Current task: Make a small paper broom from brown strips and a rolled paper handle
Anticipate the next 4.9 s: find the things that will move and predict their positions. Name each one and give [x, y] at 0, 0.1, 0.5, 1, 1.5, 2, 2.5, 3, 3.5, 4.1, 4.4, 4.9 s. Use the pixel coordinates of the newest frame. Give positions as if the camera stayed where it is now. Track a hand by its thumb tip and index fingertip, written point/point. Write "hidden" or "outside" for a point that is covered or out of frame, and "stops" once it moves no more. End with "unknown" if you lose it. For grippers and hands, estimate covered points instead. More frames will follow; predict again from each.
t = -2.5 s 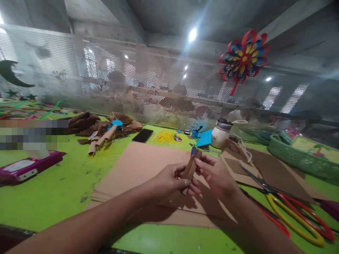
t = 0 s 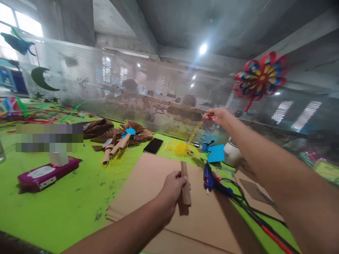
folded brown paper strip: [185, 183] [186, 183] [184, 180] [180, 165] [189, 176] [153, 142] [189, 172] [199, 183] [195, 185] [197, 182] [203, 186] [204, 192]
yellow string: [195, 131] [199, 128] [222, 109] [210, 149] [205, 157] [198, 167] [194, 207] [199, 207] [193, 200] [195, 207] [208, 197] [215, 190]
left hand: [190, 177]/[187, 178] [190, 177]/[187, 177] [189, 174]/[185, 174] [184, 160]/[182, 159] [195, 173]/[193, 173] [156, 140]/[156, 138] [195, 170]/[194, 167] [205, 185]/[208, 186] [203, 184]/[206, 184] [206, 183]/[205, 185] [211, 189]/[211, 189] [211, 195]/[216, 194]
right hand: [207, 105]/[206, 105] [210, 101]/[209, 102] [222, 96]/[222, 101] [217, 137]/[211, 147] [207, 148]/[207, 155] [205, 148]/[205, 154] [197, 181]/[201, 191] [209, 193]/[214, 200] [207, 190]/[209, 197] [200, 192]/[203, 198] [214, 200]/[216, 200] [219, 180]/[219, 181]

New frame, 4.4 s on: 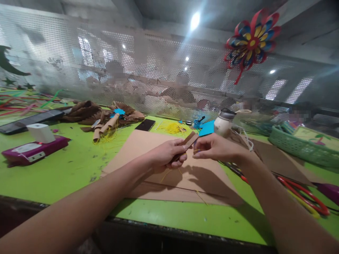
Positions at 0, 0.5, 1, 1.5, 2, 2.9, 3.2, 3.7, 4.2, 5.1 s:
folded brown paper strip: [185, 146] [186, 151] [186, 151] [186, 151] [183, 148] [178, 143] [174, 138] [169, 134] [172, 140] [184, 147]
yellow string: [189, 155] [195, 149] [200, 144] [200, 143] [196, 140] [184, 149] [181, 149] [167, 158] [164, 170] [168, 179]
left hand: [191, 147]/[192, 148] [191, 152]/[197, 152] [191, 146]/[195, 151] [191, 146]/[196, 150] [189, 142]/[194, 146] [182, 138]/[185, 141] [178, 133]/[181, 133] [172, 129]/[174, 128] [175, 134]/[175, 137] [192, 144]/[192, 151]
right hand: [194, 157]/[197, 157] [199, 139]/[200, 142] [200, 135]/[202, 137] [200, 134]/[201, 137] [197, 130]/[198, 136] [182, 144]/[181, 150] [180, 146]/[176, 149] [169, 164]/[169, 172] unknown

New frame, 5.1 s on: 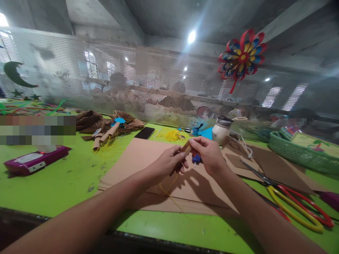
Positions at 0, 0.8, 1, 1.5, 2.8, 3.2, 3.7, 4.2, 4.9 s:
folded brown paper strip: [182, 155] [184, 156] [183, 157] [184, 156] [185, 153] [183, 153] [167, 135] [169, 141] [168, 141]
yellow string: [166, 188] [168, 189] [167, 191] [167, 189] [168, 185] [170, 184] [172, 171] [169, 170] [153, 193]
left hand: [189, 153]/[189, 159] [186, 156]/[189, 163] [185, 156]/[189, 161] [188, 157]/[191, 158] [189, 156]/[190, 161] [186, 155]/[190, 158] [170, 139]/[174, 138] [171, 144]/[174, 142] [170, 144]/[173, 146]
right hand: [190, 141]/[190, 143] [192, 140]/[192, 142] [189, 143]/[190, 143] [187, 147]/[189, 141] [186, 145]/[188, 139] [186, 143]/[188, 138] [172, 164]/[171, 154] [163, 168]/[167, 180] [158, 222]/[165, 218]

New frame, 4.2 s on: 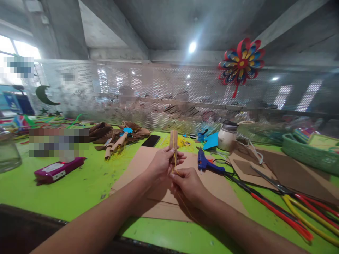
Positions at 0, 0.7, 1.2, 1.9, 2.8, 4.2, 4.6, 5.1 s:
folded brown paper strip: [174, 147] [174, 148] [179, 153] [180, 158] [182, 160] stops
yellow string: [175, 176] [160, 199] [160, 207] [159, 215] [156, 220] stops
blue hot glue gun: [207, 163] [207, 163] [206, 162] [228, 145] [212, 156] [213, 156] [214, 155] [211, 158]
left hand: [176, 151]/[179, 149] [175, 151]/[178, 152] [182, 156]/[183, 161] [181, 160]/[183, 164] [184, 162]/[186, 168] stops
right hand: [169, 174]/[174, 186] [165, 227]/[172, 223] [216, 168]/[210, 164] [224, 150]/[221, 148] [210, 155]/[206, 159] [210, 155]/[209, 161] [212, 153]/[211, 160] [209, 156]/[207, 162]

